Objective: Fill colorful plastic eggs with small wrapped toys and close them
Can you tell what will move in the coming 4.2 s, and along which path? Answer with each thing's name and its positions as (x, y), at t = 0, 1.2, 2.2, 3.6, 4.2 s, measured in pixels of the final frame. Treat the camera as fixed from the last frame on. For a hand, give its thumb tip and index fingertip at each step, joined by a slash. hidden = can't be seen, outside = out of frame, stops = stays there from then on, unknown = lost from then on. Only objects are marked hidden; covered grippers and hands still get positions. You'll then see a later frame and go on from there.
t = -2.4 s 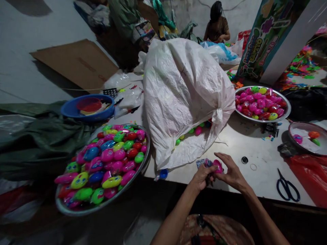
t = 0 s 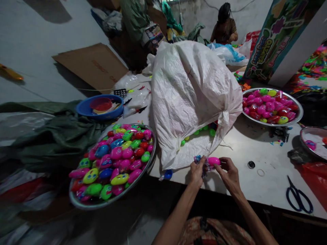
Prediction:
stack of printed plastic wrappers: (200, 161) (210, 164) (207, 172) (196, 160) (200, 162)
pink plastic egg: (214, 162) (220, 167) (262, 193) hidden hidden
left hand: (204, 156)/(204, 161) (219, 164)/(219, 164) (210, 161)/(215, 163) (199, 155)/(199, 162) (207, 159)/(207, 160)
right hand: (216, 165)/(219, 161) (220, 173)/(223, 157) (261, 199)/(254, 179) (213, 162)/(215, 158) (212, 168)/(215, 159)

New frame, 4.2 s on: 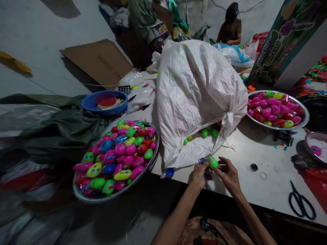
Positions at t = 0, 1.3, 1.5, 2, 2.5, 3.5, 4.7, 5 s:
stack of printed plastic wrappers: (203, 162) (200, 164) (196, 159) (198, 160) (200, 162) (206, 162) (200, 164) (195, 158)
green plastic egg: (205, 133) (205, 133) (205, 133) (209, 158) (219, 160) (217, 164) hidden hidden
green plastic egg: (215, 133) (215, 133) (215, 133) (215, 133) (215, 133) (215, 133) (215, 133) (215, 141)
left hand: (210, 159)/(210, 161) (204, 157)/(205, 157) (202, 156)/(201, 159) (207, 161)/(203, 162) (206, 158)/(205, 164) (212, 158)/(214, 162) (205, 158)/(204, 157) (202, 158)/(199, 159)
right hand: (216, 168)/(218, 159) (258, 188)/(255, 176) (207, 135)/(208, 135) (210, 158)/(209, 154) (220, 160)/(222, 155) (221, 169)/(222, 163) (234, 161)/(234, 156) (211, 132)/(210, 130)

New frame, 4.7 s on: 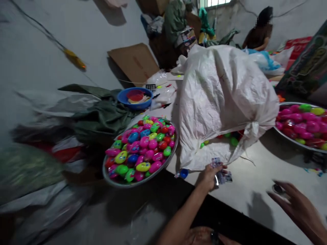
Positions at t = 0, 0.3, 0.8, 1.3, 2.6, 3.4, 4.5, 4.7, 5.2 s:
stack of printed plastic wrappers: (217, 170) (213, 164) (223, 169) (225, 179) (231, 175) stops
green plastic egg: (234, 142) (234, 150) (233, 167) (241, 169) (240, 178) (248, 179) (249, 177) (245, 182) (244, 182)
left hand: (224, 166)/(222, 165) (221, 165)/(217, 165) (232, 174)/(229, 169) (230, 170)/(229, 166) (236, 170)/(235, 177) (237, 170)/(235, 176) (238, 174)/(231, 174) (235, 169)/(228, 173) (234, 168)/(229, 174)
right hand: (258, 176)/(258, 171) (232, 139)/(230, 137) (236, 169)/(234, 165) (244, 170)/(242, 167) (248, 178)/(245, 173) (257, 180)/(254, 178) (258, 180)/(255, 177) (255, 184)/(253, 181) (253, 184)/(251, 183)

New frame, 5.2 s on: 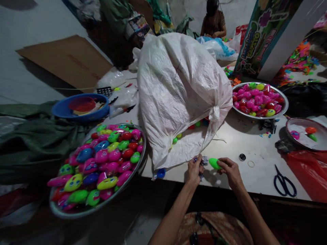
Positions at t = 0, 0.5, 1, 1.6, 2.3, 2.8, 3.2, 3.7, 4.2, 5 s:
stack of printed plastic wrappers: (200, 161) (201, 160) (202, 163) (188, 163) (176, 157) (174, 162) (171, 162) (170, 161) (182, 158) (196, 157)
yellow plastic egg: (179, 135) (179, 135) (179, 135) (179, 135) (179, 135) (179, 135) (179, 135) (186, 145) (194, 154) (207, 156)
left hand: (202, 155)/(201, 161) (209, 158)/(208, 156) (216, 164)/(213, 165) (191, 153)/(192, 154) (181, 153)/(182, 152) (176, 157)/(180, 157) (176, 157)/(177, 162) (171, 154)/(175, 160) (183, 152)/(187, 159) (205, 157)/(204, 156)
right hand: (219, 162)/(218, 162) (214, 167)/(215, 162) (215, 168)/(216, 153) (227, 171)/(229, 162) (185, 154)/(182, 151) (184, 149)/(188, 151) (180, 143)/(183, 146) (184, 144)/(184, 142) (196, 152)/(196, 149) (209, 163)/(210, 159)

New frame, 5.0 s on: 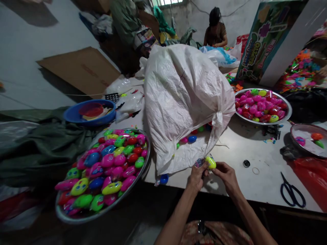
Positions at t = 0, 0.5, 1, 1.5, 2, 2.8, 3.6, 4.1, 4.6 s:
stack of printed plastic wrappers: (200, 163) (205, 167) (193, 165) (179, 164) (190, 162) (192, 164) (204, 167) (184, 165) (176, 164)
yellow plastic egg: (211, 162) (218, 168) hidden hidden hidden hidden hidden hidden hidden
blue plastic egg: (192, 139) (192, 139) (192, 139) (194, 142) (204, 159) (205, 163) (214, 166) hidden hidden
left hand: (209, 162)/(208, 161) (217, 169)/(216, 169) (194, 158)/(198, 158) (187, 160)/(184, 162) (198, 159)/(197, 160) (195, 157)/(196, 163) (214, 169)/(211, 168) (186, 159)/(188, 158) (182, 161)/(181, 163)
right hand: (213, 169)/(214, 165) (216, 175)/(218, 158) (267, 205)/(264, 192) (192, 146)/(191, 143) (203, 160)/(205, 154) (205, 165)/(207, 159) (212, 171)/(213, 157) (252, 190)/(251, 179) (186, 146)/(186, 141)

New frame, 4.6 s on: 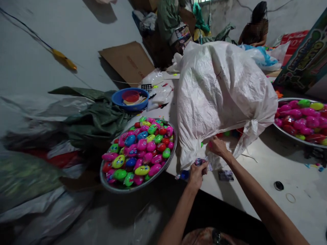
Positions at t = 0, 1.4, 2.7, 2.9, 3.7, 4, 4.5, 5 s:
stack of printed plastic wrappers: (201, 163) (215, 166) (227, 171) (229, 173) (207, 160) (209, 160) (214, 166) (217, 167)
pink plastic egg: (211, 144) (236, 168) (235, 171) (238, 176) hidden hidden hidden hidden
green plastic egg: hidden hidden hidden hidden hidden (225, 158) (231, 166) (234, 171)
left hand: (208, 162)/(206, 163) (222, 162)/(221, 170) (237, 173)/(233, 175) (240, 179)/(236, 180) (216, 160)/(213, 160) (217, 162)/(215, 157) (222, 165)/(219, 169) (225, 165)/(223, 172)
right hand: (210, 146)/(211, 142) (238, 169)/(241, 165) (239, 178)/(242, 172) (236, 179)/(237, 168) (226, 134)/(224, 133) (228, 158)/(224, 153) (237, 168)/(233, 163) (238, 172)/(235, 166)

